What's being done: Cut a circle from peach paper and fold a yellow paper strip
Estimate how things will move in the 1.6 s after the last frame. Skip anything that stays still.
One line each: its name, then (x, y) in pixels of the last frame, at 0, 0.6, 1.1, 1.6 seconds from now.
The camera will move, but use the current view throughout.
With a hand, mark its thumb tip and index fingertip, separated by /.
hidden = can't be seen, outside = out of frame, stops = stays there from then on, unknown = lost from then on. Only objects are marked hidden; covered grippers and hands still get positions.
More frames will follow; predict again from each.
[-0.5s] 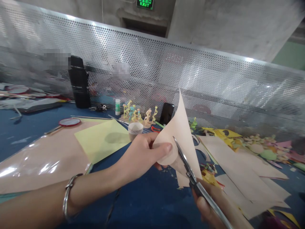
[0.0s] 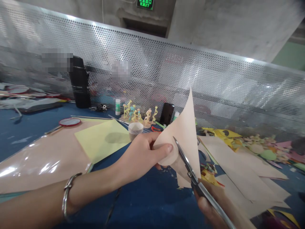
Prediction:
right hand: (190, 203)/(197, 207) (194, 199)/(203, 212) (195, 201)/(204, 212) (197, 200)/(207, 213)

